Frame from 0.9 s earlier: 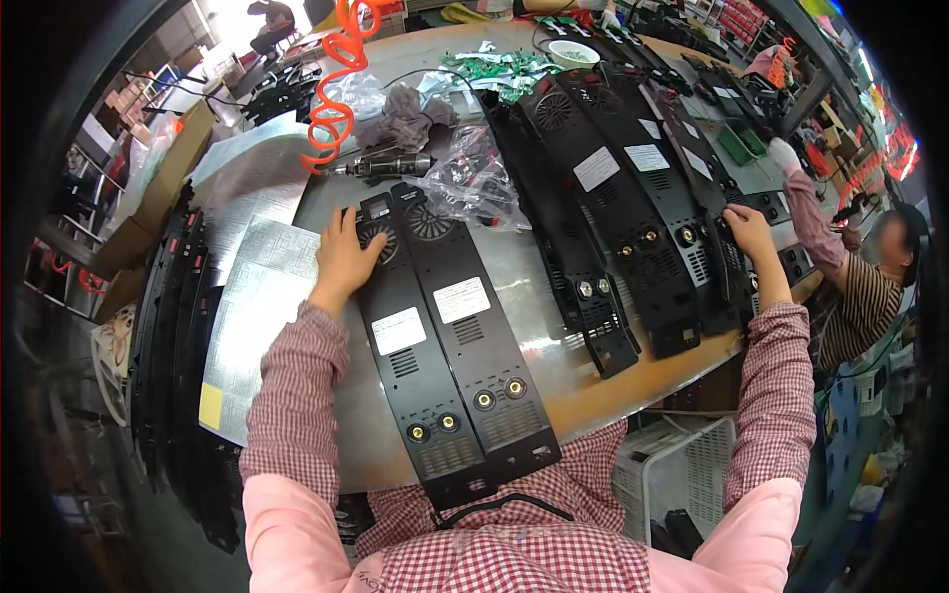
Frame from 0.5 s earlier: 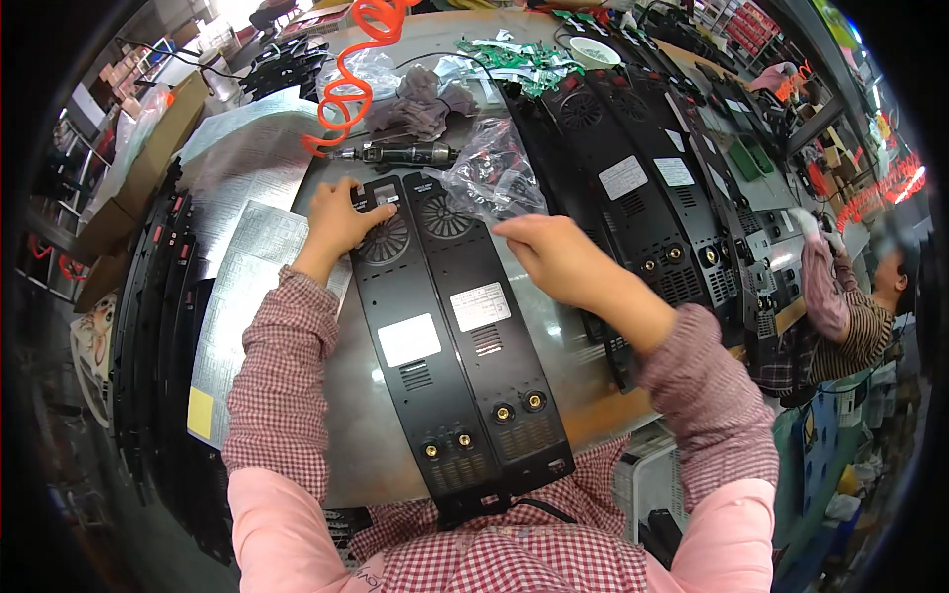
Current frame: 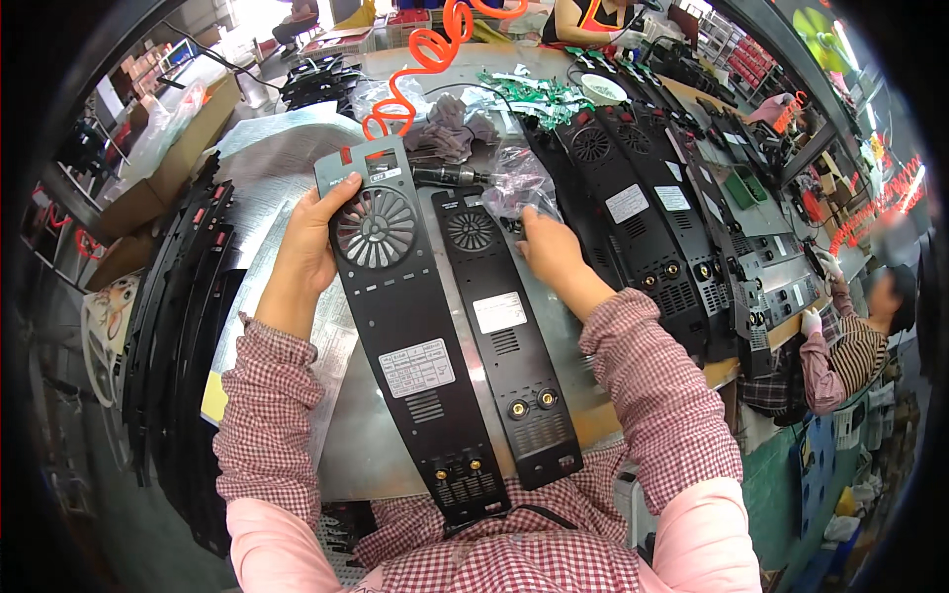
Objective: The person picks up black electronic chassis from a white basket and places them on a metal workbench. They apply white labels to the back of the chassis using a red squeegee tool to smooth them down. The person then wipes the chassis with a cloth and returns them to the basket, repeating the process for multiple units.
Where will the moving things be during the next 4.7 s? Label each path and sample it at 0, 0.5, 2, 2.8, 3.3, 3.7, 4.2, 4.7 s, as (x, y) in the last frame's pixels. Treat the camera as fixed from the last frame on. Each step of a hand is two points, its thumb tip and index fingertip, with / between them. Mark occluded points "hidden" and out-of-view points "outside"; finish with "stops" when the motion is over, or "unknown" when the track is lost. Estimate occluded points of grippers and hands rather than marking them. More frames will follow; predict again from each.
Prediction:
long black chassis panel with fan grille: (414, 356) (426, 476) (446, 572) (330, 354) (360, 344) stops
long black chassis panel with fan grille: (501, 319) (501, 319) (501, 319) (501, 319) (501, 319) (500, 335) (530, 419) outside
red and black rocker switch: (517, 227) (575, 252) (466, 518) (326, 158) (358, 207) stops
red and black rocker switch: hidden hidden hidden hidden hidden (517, 216) (583, 277) (783, 325)
left hand: (355, 177)/(357, 174) (279, 141)/(331, 116) outside/(360, 538) (307, 214)/(304, 212) (420, 232)/(405, 201) (452, 218)/(426, 198) (369, 152)/(394, 146) (574, 260)/(575, 182)
right hand: (521, 241)/(524, 224) (573, 325)/(603, 206) (481, 589)/(457, 488) (514, 251)/(507, 244) (510, 233)/(509, 210) (511, 241)/(513, 206) (554, 310)/(578, 233) (732, 359)/(832, 252)

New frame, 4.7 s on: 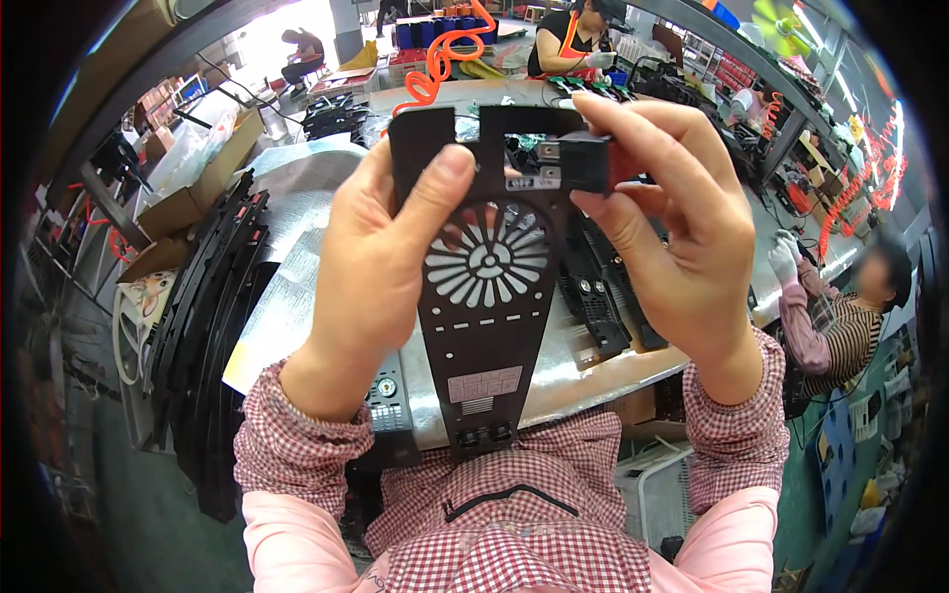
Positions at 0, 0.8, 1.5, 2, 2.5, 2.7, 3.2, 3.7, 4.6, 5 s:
long black chassis panel with fan grille: (380, 320) (380, 320) (380, 320) (380, 320) (355, 317) (351, 305) (391, 308) (591, 227) hidden hidden
long black chassis panel with fan grille: (486, 365) (495, 409) (494, 416) (417, 338) (379, 297) (371, 297) (375, 296) (582, 211) (685, 204) (680, 206)
red and black rocker switch: (589, 163) (545, 250) (523, 277) (328, 150) (380, 200) (376, 196) (381, 190) (598, 74) hidden hidden
black chassis panel with brass terminals: (561, 231) (561, 231) (561, 231) (561, 231) (561, 231) (561, 231) (561, 231) (561, 231) (575, 212) (575, 211)
left hand: (455, 149)/(469, 133) (475, 239)/(483, 226) (514, 297)/(477, 291) (314, 168)/(325, 169) (342, 338)/(338, 331) (337, 335)/(337, 335) (377, 345)/(377, 333) (583, 270)/(572, 251) (613, 281)/(597, 236) (617, 273)/(605, 233)
right hand: (577, 202)/(584, 109) (560, 270)/(552, 220) (528, 291)/(510, 237) (471, 377)/(473, 328) (392, 305)/(400, 292) (385, 311)/(406, 293) (394, 330)/(417, 309) (606, 341)/(617, 297) (711, 252)/(707, 246) (706, 248)/(716, 237)

